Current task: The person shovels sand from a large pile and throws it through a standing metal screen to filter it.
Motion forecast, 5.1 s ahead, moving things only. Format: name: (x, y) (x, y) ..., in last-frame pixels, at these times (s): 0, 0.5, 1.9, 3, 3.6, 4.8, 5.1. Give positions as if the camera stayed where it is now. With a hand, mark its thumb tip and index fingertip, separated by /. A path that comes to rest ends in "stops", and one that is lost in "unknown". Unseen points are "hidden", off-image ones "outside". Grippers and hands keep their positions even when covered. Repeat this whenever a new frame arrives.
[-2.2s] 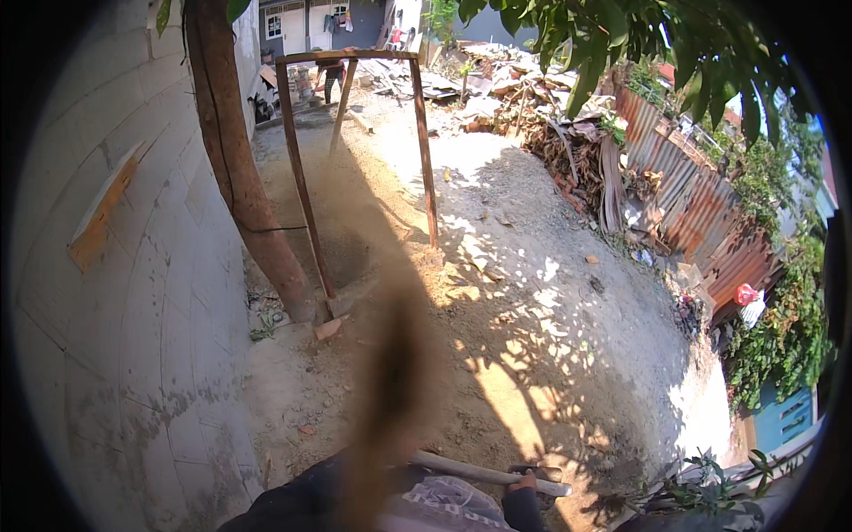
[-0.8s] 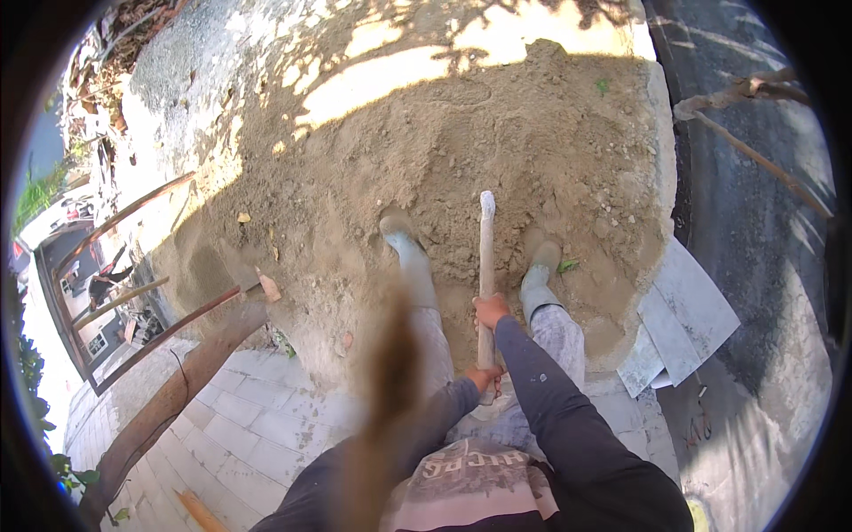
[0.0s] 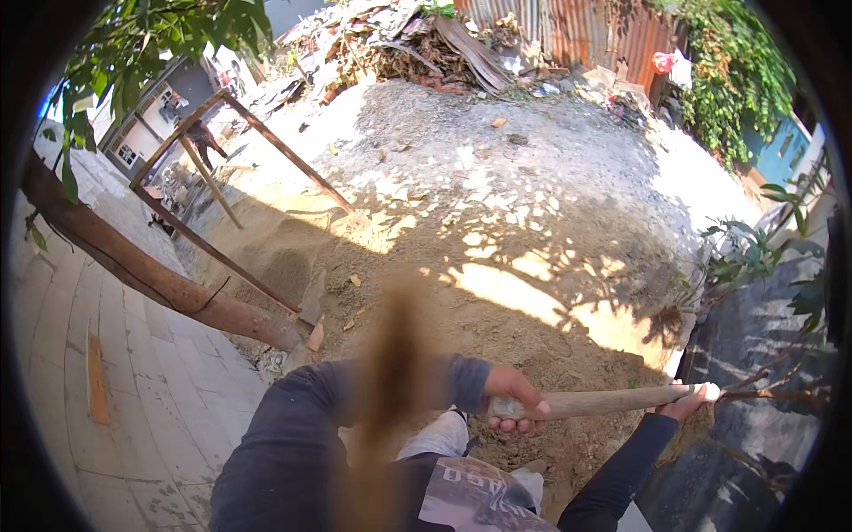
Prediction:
hoe with long wooden handle: (619, 399) (225, 232) (628, 383) (635, 440) (357, 168) (555, 446) (655, 402)
left hand: (546, 409)/(536, 425) (169, 359)/(156, 324) (528, 435)/(528, 418) (626, 466)/(624, 467) (218, 283)/(257, 286) (446, 420)/(453, 408) (529, 464)/(530, 450)
right hand: (706, 381)/(695, 372) (311, 137)/(293, 153) (664, 358)/(665, 357) (652, 435)/(645, 430) (438, 109)/(445, 111) (600, 446)/(594, 447) (676, 382)/(680, 381)

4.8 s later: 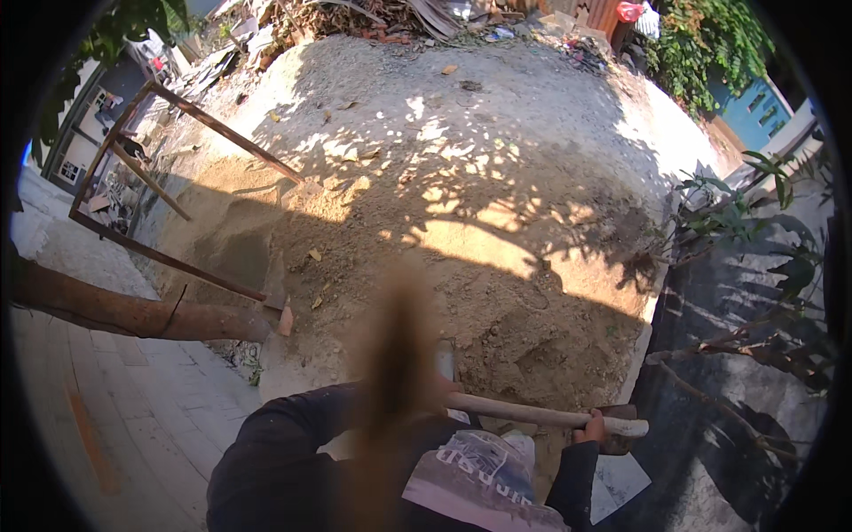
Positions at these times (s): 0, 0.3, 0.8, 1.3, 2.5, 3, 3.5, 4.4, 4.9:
hoe with long wooden handle: (552, 418) (645, 367) (558, 420) (603, 437) (230, 282) (458, 365) (565, 329) (538, 392) (634, 393)
left hand: (444, 414)/(448, 398) (530, 437)/(528, 422) (533, 473)/(528, 474) (604, 469)/(599, 472) (174, 395)/(161, 383) (409, 380)/(412, 361) (454, 412)/(454, 397) (553, 442)/(548, 447) (621, 435)/(607, 440)
right hand: (594, 408)/(587, 408) (665, 349)/(668, 346) (544, 430)/(541, 439) (614, 429)/(599, 429) (280, 197)/(279, 210) (567, 365)/(561, 370) (598, 295)/(593, 297) (530, 400)/(525, 406) (692, 362)/(682, 356)

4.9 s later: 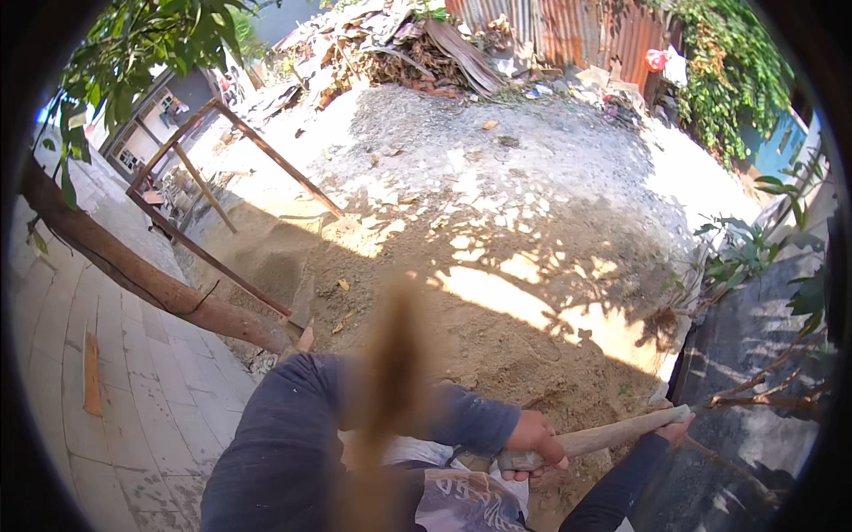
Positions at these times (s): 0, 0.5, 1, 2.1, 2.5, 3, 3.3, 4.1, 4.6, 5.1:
hoe with long wooden handle: (610, 435) (190, 202) (336, 310) (515, 298) (468, 415) (547, 434) (598, 434) (211, 250) (449, 341) (452, 325)
left hand: (564, 464)/(551, 470) (133, 327)/(145, 314) (272, 401)/(267, 393) (482, 371)/(475, 367) (473, 462)/(470, 467) (542, 475)/(537, 478) (562, 448)/(547, 450) (161, 335)/(146, 315) (389, 434)/(388, 426) (367, 419)/(371, 414)
right hand: (691, 410)/(680, 404) (262, 89)/(266, 100) (368, 253)/(372, 262) (509, 287)/(516, 291) (459, 435)/(465, 442) (556, 430)/(544, 432) (664, 428)/(657, 420) (281, 167)/(277, 180) (469, 297)/(478, 298) (480, 292)/(483, 296)

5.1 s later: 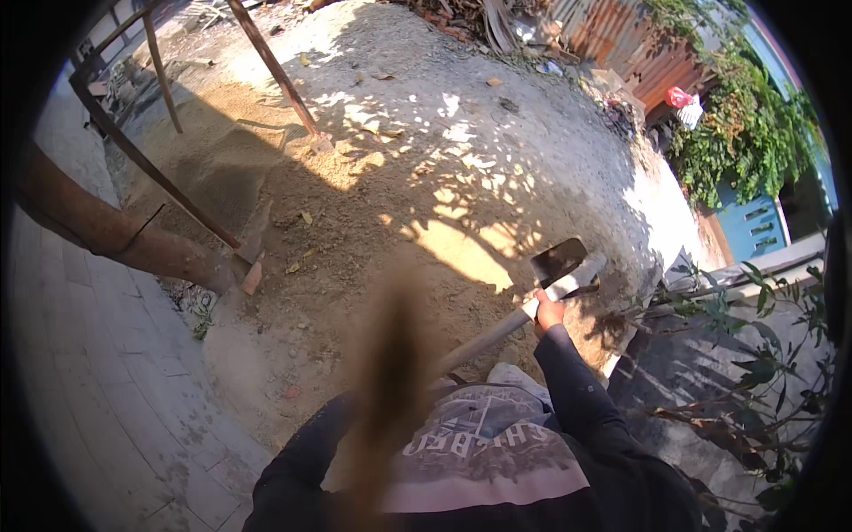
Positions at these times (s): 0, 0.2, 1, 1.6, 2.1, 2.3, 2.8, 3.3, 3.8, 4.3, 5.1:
hoe with long wooden handle: (513, 322) (599, 298) (521, 389) (598, 421) (598, 322) (393, 114) (410, 273) (530, 413) (603, 343) (487, 412) (614, 418)
left hand: (399, 414)/(397, 404) (477, 383)/(468, 370) (514, 427)/(510, 430) (610, 444)/(605, 441) (488, 368)/(491, 371) (159, 369)/(159, 317) (279, 378)/(274, 362) (432, 410)/(433, 402) (565, 387)/(561, 380) (485, 456)/(481, 459) (631, 438)/(622, 442)
right hand: (541, 291)/(540, 295) (628, 265)/(630, 266) (505, 400)/(500, 405) (605, 412)/(598, 406) (657, 294)/(650, 293) (515, 63)/(502, 68) (458, 224)/(455, 228) (552, 406)/(553, 408) (615, 328)/(610, 331) (473, 425)/(466, 433) (639, 418)/(631, 409)

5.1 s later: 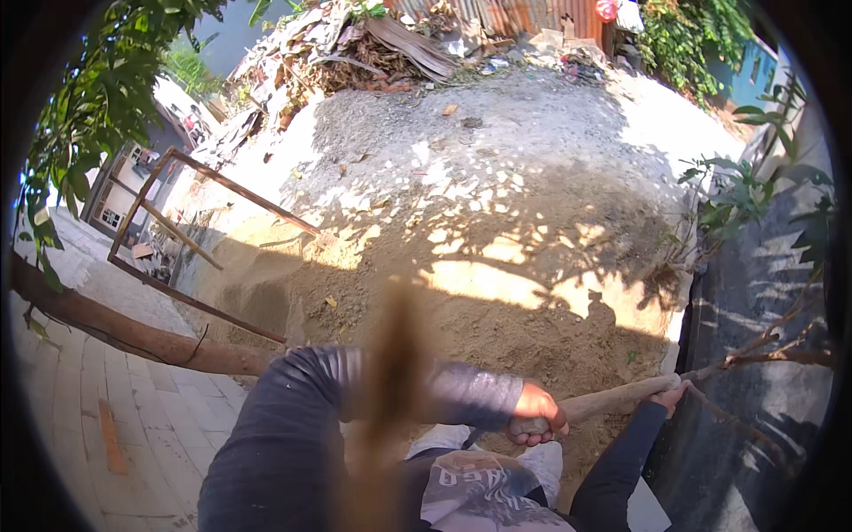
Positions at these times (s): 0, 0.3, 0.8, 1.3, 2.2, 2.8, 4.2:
hoe with long wooden handle: (610, 399) (393, 293) (214, 274) (481, 395) (524, 368) (603, 393) (430, 348)
left hand: (563, 432)/(551, 439) (275, 367)/(300, 374) (173, 378)/(163, 364) (370, 423)/(375, 417) (522, 402)/(517, 407) (605, 431)/(597, 438) (334, 412)/(334, 402)
right hand: (686, 380)/(673, 370) (523, 197)/(530, 193) (274, 184)/(262, 203) (550, 348)/(539, 348) (508, 386)/(514, 393) (618, 387)/(596, 394) (460, 315)/(462, 318)

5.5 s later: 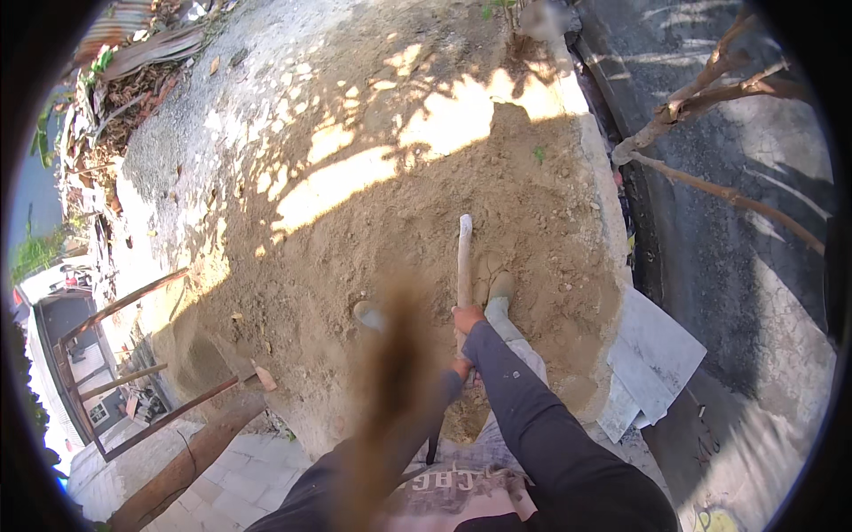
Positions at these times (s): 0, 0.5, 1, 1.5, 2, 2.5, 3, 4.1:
hoe with long wooden handle: (465, 282) (520, 301) (135, 344) (134, 440) (318, 309) (367, 135) (520, 274) (157, 355)
left hand: (480, 355)/(481, 356) (521, 391)/(514, 389) (160, 438)/(172, 432) (210, 512)/(202, 512) (318, 456)/(319, 451) (429, 223)/(420, 228) (550, 338)/(552, 339) (167, 442)/(180, 429)
right hand: (453, 309)/(462, 314) (577, 242)/(551, 244) (126, 181)/(143, 178) (92, 377)/(102, 387) (306, 279)/(333, 274) (333, 130)/(358, 117) (522, 291)/(527, 302) (130, 107)/(193, 65)

